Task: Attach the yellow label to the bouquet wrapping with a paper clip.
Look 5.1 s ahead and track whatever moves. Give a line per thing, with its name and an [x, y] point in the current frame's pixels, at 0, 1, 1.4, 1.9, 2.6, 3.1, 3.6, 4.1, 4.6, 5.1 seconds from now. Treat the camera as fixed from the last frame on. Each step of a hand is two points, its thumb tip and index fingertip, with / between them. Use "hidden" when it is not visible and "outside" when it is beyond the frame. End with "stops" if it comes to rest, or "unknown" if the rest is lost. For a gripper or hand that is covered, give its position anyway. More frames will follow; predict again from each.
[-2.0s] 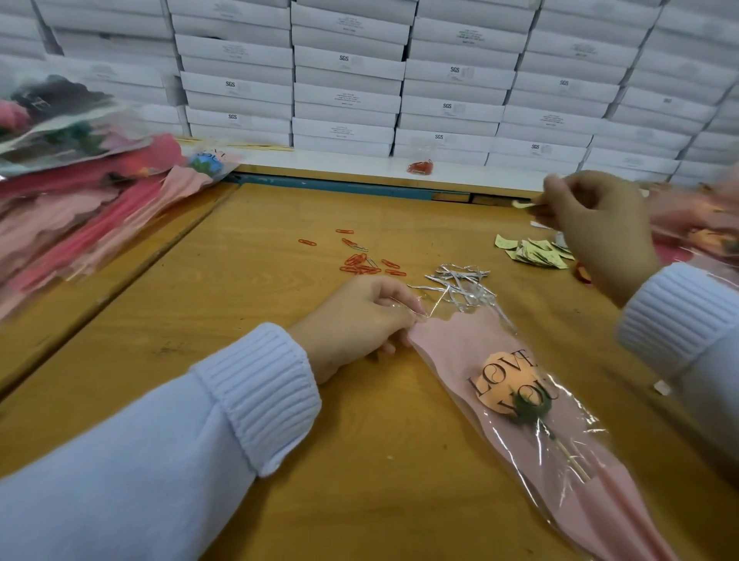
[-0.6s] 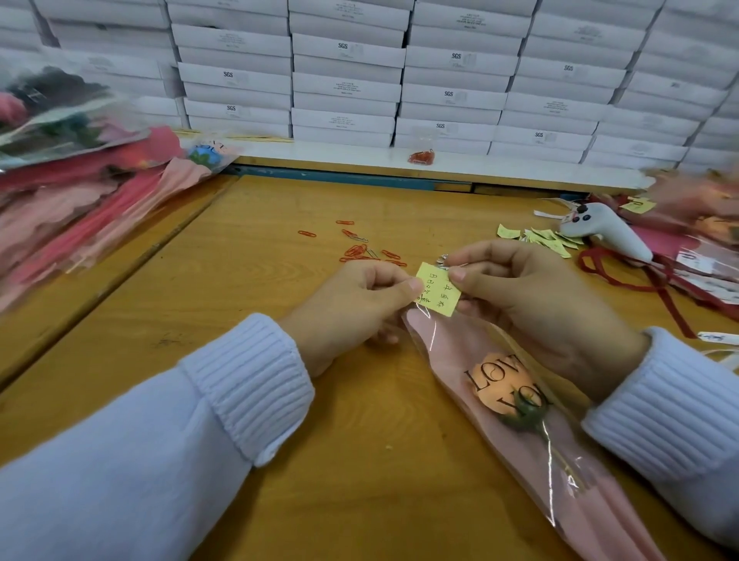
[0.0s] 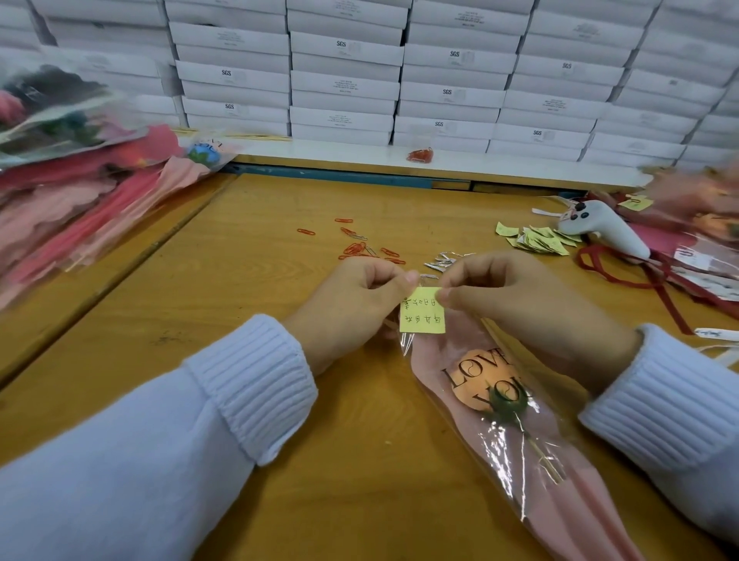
orange rose bouquet in pink wrap: [517, 426] [521, 427] [523, 422] [529, 427] [535, 431] [534, 428] stops
yellow handwritten label: [423, 310] [426, 339] [425, 302] [430, 308] [434, 305] [436, 303] [434, 307] stops
left hand: [419, 270]/[425, 305] [426, 274]/[420, 307] [422, 280]/[426, 301] [424, 281]/[437, 303] [431, 287]/[436, 278] [422, 284]/[427, 282] [418, 274]/[426, 276] [374, 250]/[349, 255] [366, 253]/[356, 266] [361, 243]/[358, 244]
right hand: [430, 294]/[430, 303] [424, 330]/[432, 335] [426, 312]/[439, 316] [428, 288]/[431, 290] [433, 276]/[432, 288] [433, 289]/[426, 283] [433, 290]/[430, 287] [431, 294]/[431, 294] stops

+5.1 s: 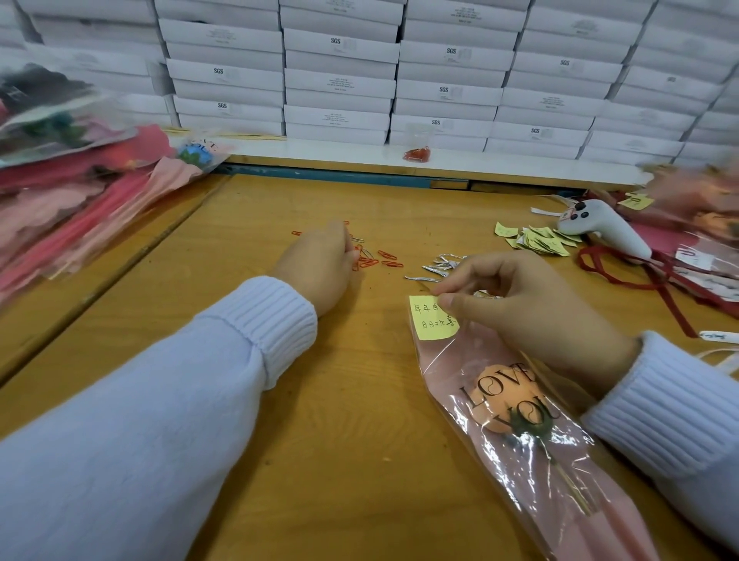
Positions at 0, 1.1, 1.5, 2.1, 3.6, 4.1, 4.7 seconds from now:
orange rose bouquet in pink wrap: [535, 437] [536, 439] [537, 438] [537, 431] [542, 437] [547, 442] [549, 444]
red paper clip: hidden [369, 261] [403, 236] [449, 283] [455, 275] [458, 280] [449, 288]
left hand: [357, 247]/[354, 248] [372, 258]/[357, 266] [412, 240]/[406, 257] [467, 294]/[446, 301] [441, 299]/[447, 293] [443, 296]/[452, 292] [443, 299]/[446, 294]
right hand: [432, 301]/[431, 302] [433, 300]/[433, 300] [434, 297]/[430, 296] [453, 282]/[445, 294] [459, 260]/[453, 262] [460, 263]/[452, 264] [445, 274]/[438, 274]

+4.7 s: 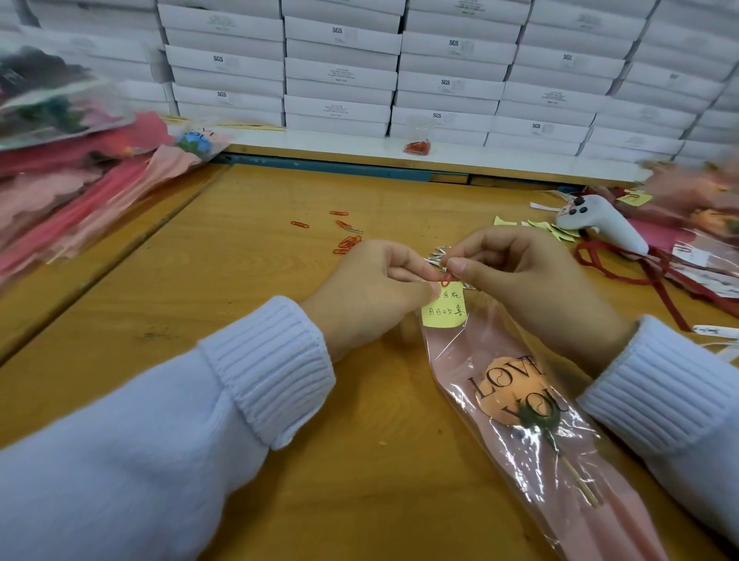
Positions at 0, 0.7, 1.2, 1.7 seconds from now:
left hand: [441, 288]/[444, 284] [434, 278]/[439, 276] [431, 277]/[435, 274] [433, 273]/[437, 271]
right hand: [443, 263]/[436, 264] [443, 274]/[434, 277] [442, 282]/[437, 279] [438, 280]/[440, 277]

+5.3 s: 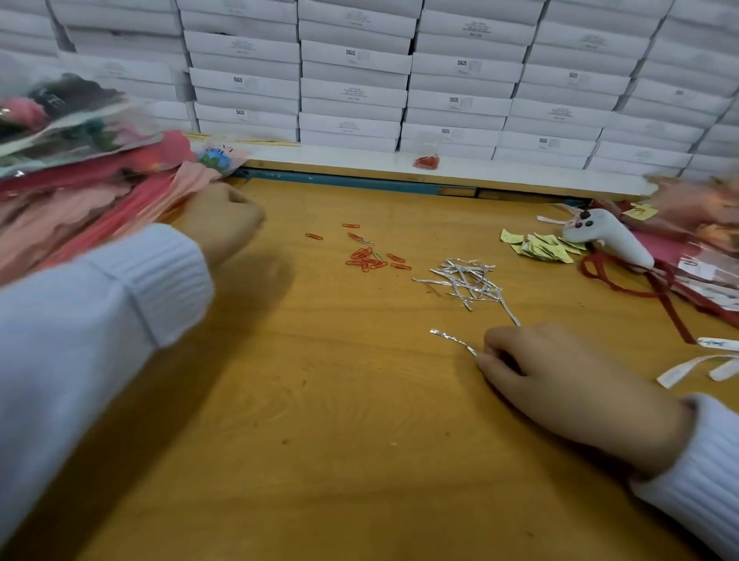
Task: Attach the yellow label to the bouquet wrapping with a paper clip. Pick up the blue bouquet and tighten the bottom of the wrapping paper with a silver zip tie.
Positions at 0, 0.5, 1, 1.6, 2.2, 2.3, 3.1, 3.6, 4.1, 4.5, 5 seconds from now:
blue rose bouquet in pink wrap: [164, 202] [164, 204] [249, 164] [540, 284] [485, 319] [484, 323] [441, 312] [421, 308] [426, 315] [426, 315] [412, 298]
silver twist tie: [508, 311] [508, 311] [508, 311] [508, 311] [508, 311] [508, 311] [508, 311] [513, 316] [519, 310] [508, 323] [495, 327]
left hand: [258, 211]/[261, 213] [81, 323]/[64, 320] [268, 158]/[270, 212] [535, 289]/[483, 349] [481, 320]/[490, 331] [482, 325]/[489, 338] [444, 303]/[448, 314] [419, 302]/[437, 303] [426, 311]/[443, 305] [427, 310]/[444, 304] [406, 289]/[414, 292]
right hand: [471, 348]/[499, 375] [464, 344]/[508, 366] [480, 297]/[492, 324] [528, 273]/[509, 289] [494, 323]/[476, 328] [492, 331]/[470, 325] [535, 257]/[537, 249] [476, 295]/[486, 294] [490, 283]/[494, 286] [512, 317]/[514, 310] [492, 323]/[495, 326]

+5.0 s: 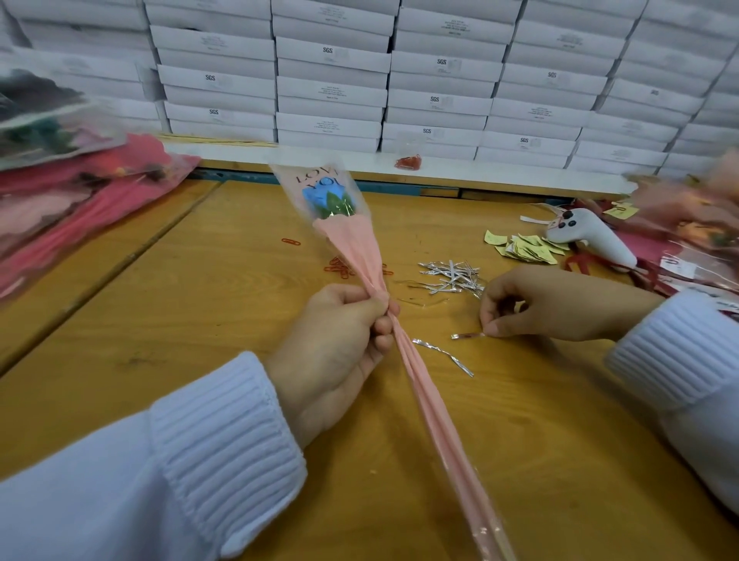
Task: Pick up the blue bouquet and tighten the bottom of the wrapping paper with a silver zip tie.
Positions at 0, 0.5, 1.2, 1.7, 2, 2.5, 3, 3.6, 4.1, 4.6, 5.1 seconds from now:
blue rose bouquet in pink wrap: [389, 312] [394, 302] [415, 306] [411, 305] [418, 304] [425, 298] [431, 298] [431, 305] [445, 292] [443, 291] [445, 298]
silver twist tie: [480, 334] [481, 271] [408, 289] [414, 295] [416, 291] [422, 284] [420, 286] [424, 301] [432, 281] [426, 283] [436, 291]
left hand: [386, 298]/[394, 302] [398, 287]/[407, 301] [422, 290]/[441, 310] [411, 296]/[430, 304] [411, 294]/[424, 292] [420, 285]/[439, 284] [422, 288]/[433, 289] [425, 294]/[427, 301] [429, 280]/[432, 284] [417, 276]/[425, 255] [419, 276]/[417, 278]
right hand: [478, 330]/[480, 333] [465, 284]/[473, 291] [414, 303]/[417, 312] [418, 305]/[411, 311] [428, 313]/[416, 315] [424, 307]/[400, 303] [421, 310]/[410, 315] [433, 309]/[408, 301] [432, 280]/[414, 282] [435, 286]/[428, 289] [436, 293]/[433, 299]

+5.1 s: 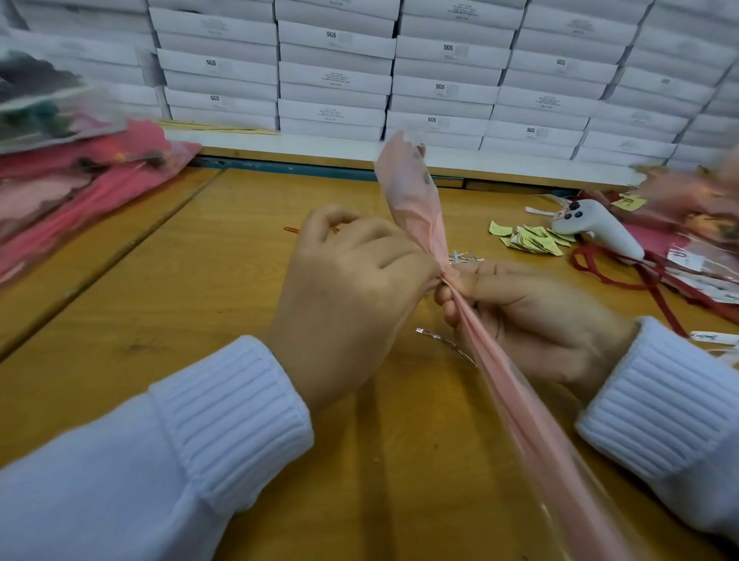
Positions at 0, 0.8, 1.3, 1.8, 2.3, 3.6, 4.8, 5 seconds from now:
blue rose bouquet in pink wrap: [451, 286] [455, 291] [461, 283] [454, 290] [448, 297] [441, 306] [436, 309] [437, 316]
silver twist tie: [443, 278] [447, 288] [446, 281] [448, 280] [433, 292] [436, 299] [434, 305] [437, 313]
left hand: [425, 263]/[423, 266] [451, 291]/[450, 313] [442, 284]/[438, 278] [441, 276]/[448, 303] [413, 277]/[424, 276] [452, 322]/[471, 340] [453, 311]/[469, 344] [456, 316]/[467, 360]
right hand: [442, 281]/[439, 286] [443, 284]/[435, 289] [456, 277]/[442, 284] [446, 281]/[436, 290] [445, 290]/[438, 293] [426, 299]/[435, 302] [429, 298]/[430, 305] [432, 311]/[437, 311]

